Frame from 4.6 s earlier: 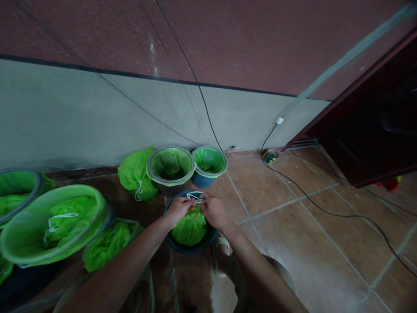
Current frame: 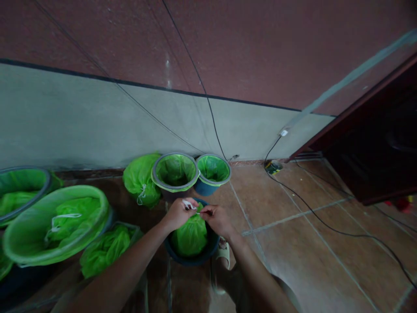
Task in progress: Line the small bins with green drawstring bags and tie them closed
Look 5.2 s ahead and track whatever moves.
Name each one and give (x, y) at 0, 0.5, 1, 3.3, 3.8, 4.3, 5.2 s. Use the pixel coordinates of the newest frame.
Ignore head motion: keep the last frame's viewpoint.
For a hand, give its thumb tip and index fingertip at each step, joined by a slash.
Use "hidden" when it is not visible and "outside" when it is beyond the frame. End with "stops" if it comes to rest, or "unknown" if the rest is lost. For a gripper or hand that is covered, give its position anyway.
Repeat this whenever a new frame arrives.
filled green mesh bag with white drawstring: (190, 235) (192, 238) (192, 237) (192, 250) (113, 179) (122, 180) (119, 189)
right hand: (201, 214)/(198, 215) (198, 211)/(194, 213) (207, 209)/(204, 210) (191, 196)/(189, 194) (92, 150)/(95, 150) (136, 198)/(138, 195) (133, 205)/(130, 197)

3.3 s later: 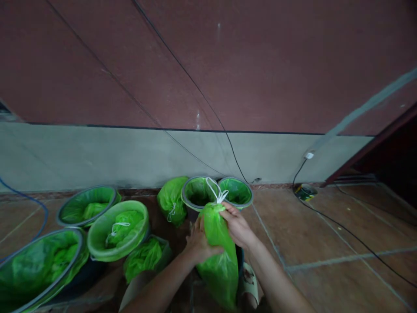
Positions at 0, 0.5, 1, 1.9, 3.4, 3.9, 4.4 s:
filled green mesh bag with white drawstring: (218, 252) (165, 194) (161, 196) (157, 204) stops
right hand: (217, 211)/(215, 209) (164, 178)/(163, 177) (170, 213)/(171, 210) (166, 219)/(164, 212) unknown

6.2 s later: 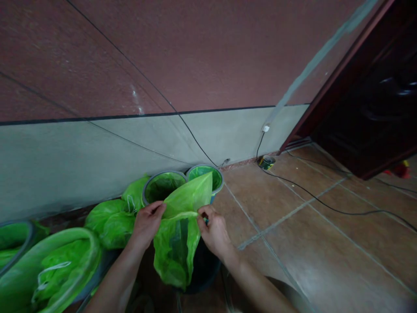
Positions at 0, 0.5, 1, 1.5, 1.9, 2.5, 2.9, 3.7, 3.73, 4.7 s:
empty green mesh drawstring bag: (180, 230) (192, 225) (194, 227) (193, 220) (190, 213) (186, 216) (190, 212) (196, 213) (196, 213) (208, 216)
right hand: (201, 217)/(197, 216) (213, 209)/(207, 204) (202, 219)/(193, 210) (221, 210)/(212, 201) (231, 206)/(222, 197) (208, 216)/(212, 195) (198, 220)/(197, 200) (242, 203)/(235, 186) (243, 202)/(237, 186) (201, 220)/(191, 201)

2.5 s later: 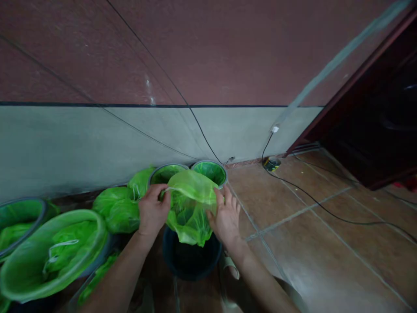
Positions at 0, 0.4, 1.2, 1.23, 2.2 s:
empty green mesh drawstring bag: (191, 207) (195, 204) (200, 205) (201, 205) (212, 209)
left hand: (167, 192)/(168, 188) (194, 208)/(198, 205) (154, 199)/(161, 184) (153, 199)/(160, 183) (185, 210)/(194, 198)
right hand: (211, 209)/(217, 189) (201, 212)/(202, 193) (246, 199)/(241, 183) (247, 199)/(243, 183) (205, 212)/(197, 193)

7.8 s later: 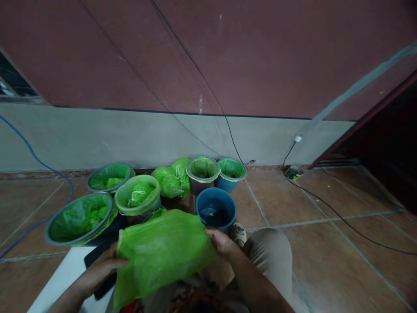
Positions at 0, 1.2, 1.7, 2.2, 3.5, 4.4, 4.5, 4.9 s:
empty green mesh drawstring bag: (164, 255) (173, 223) (179, 209) (200, 198) (219, 209) stops
left hand: (133, 263)/(134, 248) (132, 219)/(129, 203) (137, 206)/(137, 207) (185, 187)/(184, 184) (214, 195)/(216, 198) (201, 187)/(202, 189) (203, 182)/(204, 183) (216, 187)/(215, 187)

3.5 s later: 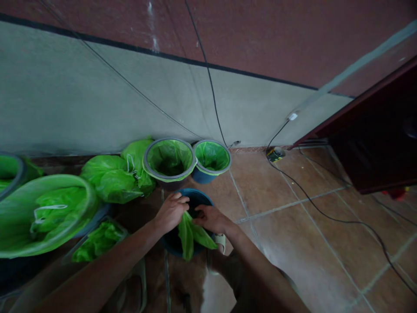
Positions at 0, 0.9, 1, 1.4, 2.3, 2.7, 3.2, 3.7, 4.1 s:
left hand: (184, 210)/(187, 215) (162, 198)/(166, 199) (166, 191)/(168, 189) (188, 199)/(187, 197) (171, 199)/(170, 203) (170, 195)/(172, 198) (183, 202)/(183, 204) (169, 196)/(172, 195) (179, 203)/(181, 196)
right hand: (193, 224)/(193, 212) (220, 229)/(218, 232) (215, 234)/(214, 236) (194, 214)/(195, 212) (210, 203)/(209, 203) (212, 202)/(212, 202) (208, 200)/(205, 201) (216, 210)/(216, 204) (207, 200)/(204, 202)

